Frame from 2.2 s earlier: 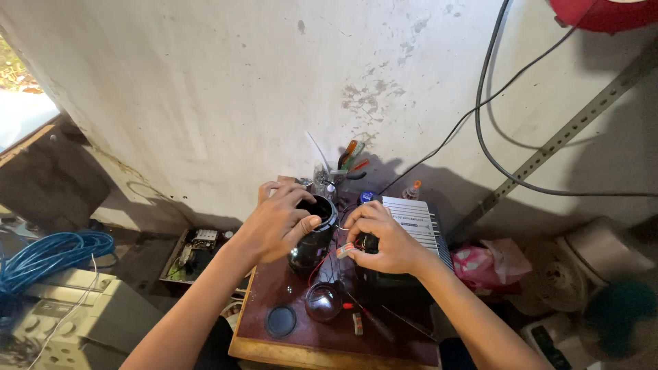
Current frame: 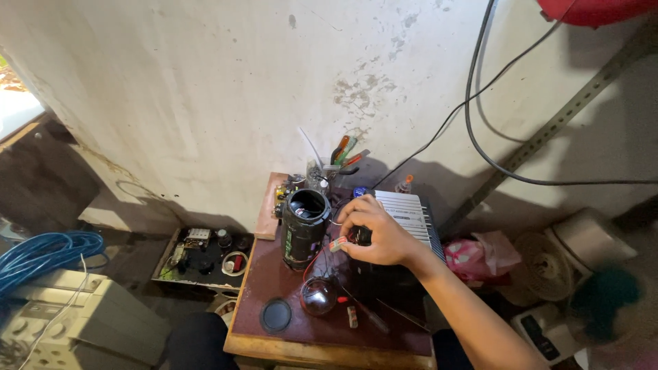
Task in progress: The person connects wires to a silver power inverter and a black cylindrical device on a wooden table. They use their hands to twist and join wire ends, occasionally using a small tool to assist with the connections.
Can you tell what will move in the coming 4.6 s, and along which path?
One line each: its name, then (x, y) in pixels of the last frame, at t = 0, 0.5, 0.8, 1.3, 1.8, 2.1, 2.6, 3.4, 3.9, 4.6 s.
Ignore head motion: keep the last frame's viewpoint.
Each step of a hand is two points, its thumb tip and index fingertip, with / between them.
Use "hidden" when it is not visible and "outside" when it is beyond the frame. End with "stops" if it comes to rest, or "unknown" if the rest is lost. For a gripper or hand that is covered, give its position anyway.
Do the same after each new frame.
right hand: (341, 246)/(344, 237) (338, 245)/(343, 237) (337, 247)/(342, 239) (338, 242)/(340, 237) (346, 227)/(342, 229) (355, 237)/(347, 235) (352, 247)/(351, 248) (384, 217)/(369, 221) (361, 217)/(364, 222) (363, 218)/(366, 225)

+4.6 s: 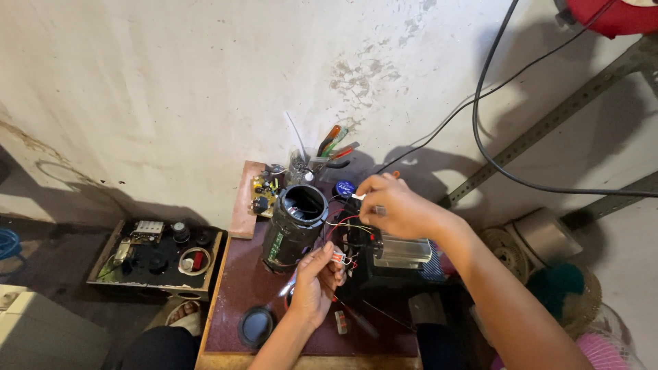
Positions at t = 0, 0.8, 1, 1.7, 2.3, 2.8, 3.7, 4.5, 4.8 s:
right hand: (365, 217)/(368, 225) (373, 196)/(368, 197) (357, 196)/(355, 199) (358, 187)/(354, 206) (343, 189)/(349, 201) (350, 197)/(347, 201) (351, 201)/(350, 205) (364, 177)/(356, 186) (371, 171)/(368, 178)

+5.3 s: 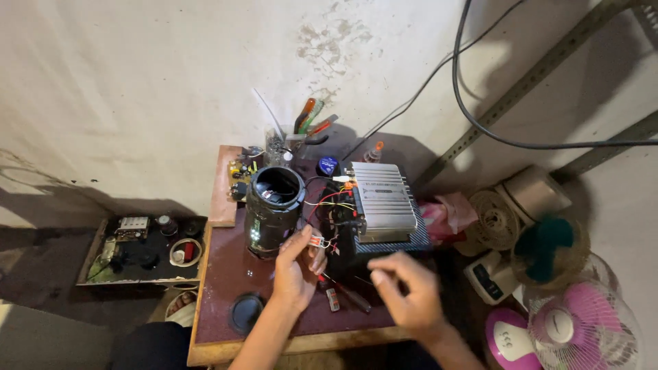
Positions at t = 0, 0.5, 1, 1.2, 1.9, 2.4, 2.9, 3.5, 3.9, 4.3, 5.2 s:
red RCA plug: (321, 277) (328, 281) (327, 279) (325, 283) (419, 263) (388, 184) (336, 163) (335, 171) stops
left hand: (311, 230)/(311, 250) (314, 230)/(315, 247) (312, 230)/(317, 242) (310, 229)/(312, 245) (313, 229)/(316, 245) (316, 231)/(315, 251) (320, 232)/(326, 235) (322, 236)/(326, 238) stops
right hand: (376, 272)/(368, 269) (328, 289)/(331, 287) (324, 278)/(322, 281) (333, 282)/(330, 286) (421, 271)/(415, 260) (388, 186)/(381, 175) (330, 160)/(321, 160) (325, 164)/(317, 167) (328, 167)/(320, 168) (329, 168)/(321, 170) (330, 170)/(329, 174)

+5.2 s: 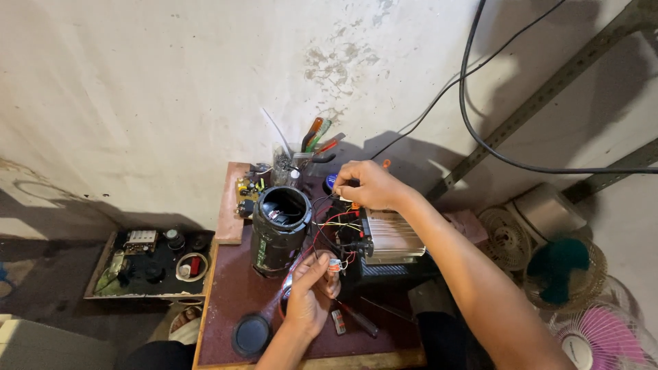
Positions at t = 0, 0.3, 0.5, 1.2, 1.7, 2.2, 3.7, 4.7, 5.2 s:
small wire connector with orange levers: (334, 264) (335, 265) (334, 266) (331, 274) (331, 277) (334, 272) (339, 273) stops
left hand: (327, 258)/(329, 261) (330, 257)/(332, 261) (329, 258)/(331, 263) (327, 265)/(333, 264) (326, 267)/(330, 265) (326, 266)/(328, 264) (332, 269)/(335, 263) (343, 254)/(358, 248) (342, 256)/(346, 257)
right hand: (338, 191)/(337, 195) (334, 180)/(334, 188) (343, 171)/(337, 174) (383, 218)/(379, 209) (355, 267)/(352, 258) (366, 262)/(367, 264) (355, 269)/(354, 264) stops

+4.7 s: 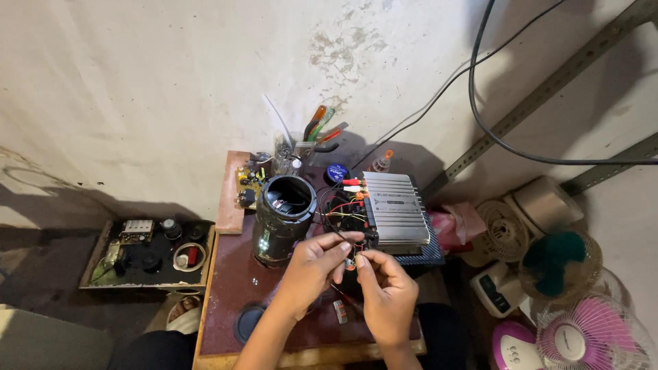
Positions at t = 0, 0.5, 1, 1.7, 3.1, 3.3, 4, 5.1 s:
small wire connector with orange levers: (350, 263) (354, 264) (353, 264) (337, 267) stops
left hand: (350, 245)/(364, 239) (349, 247)/(352, 249) (345, 246)/(350, 243) (342, 248)/(343, 256) (333, 252)/(337, 258) (326, 259)/(335, 260) (330, 251)/(330, 244) (267, 238)/(255, 204)
right hand: (362, 259)/(358, 257) (362, 259)/(359, 255) (360, 259)/(357, 256) (367, 259)/(365, 252) (367, 252)/(361, 256) (365, 253)/(360, 255) (354, 265)/(352, 260) (377, 268)/(373, 263)

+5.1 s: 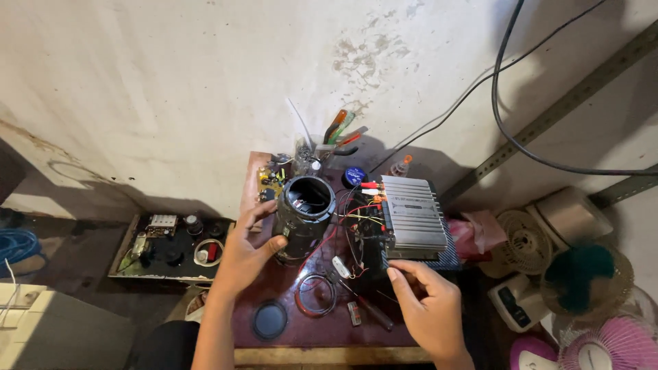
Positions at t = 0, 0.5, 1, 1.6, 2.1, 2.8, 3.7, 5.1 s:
left hand: (285, 238)/(275, 204) (282, 247)/(270, 210) (260, 236)/(257, 207) (368, 219)/(377, 213) (374, 212)/(376, 204) (370, 204)/(380, 196) (390, 231)/(375, 189) (368, 216)/(366, 191)
right hand: (393, 273)/(388, 267) (404, 266)/(400, 260) (409, 212)/(401, 206) (399, 204)/(394, 198) (399, 203)/(393, 197) (400, 202)/(394, 195) (385, 203)/(382, 199) (384, 198)/(386, 206)

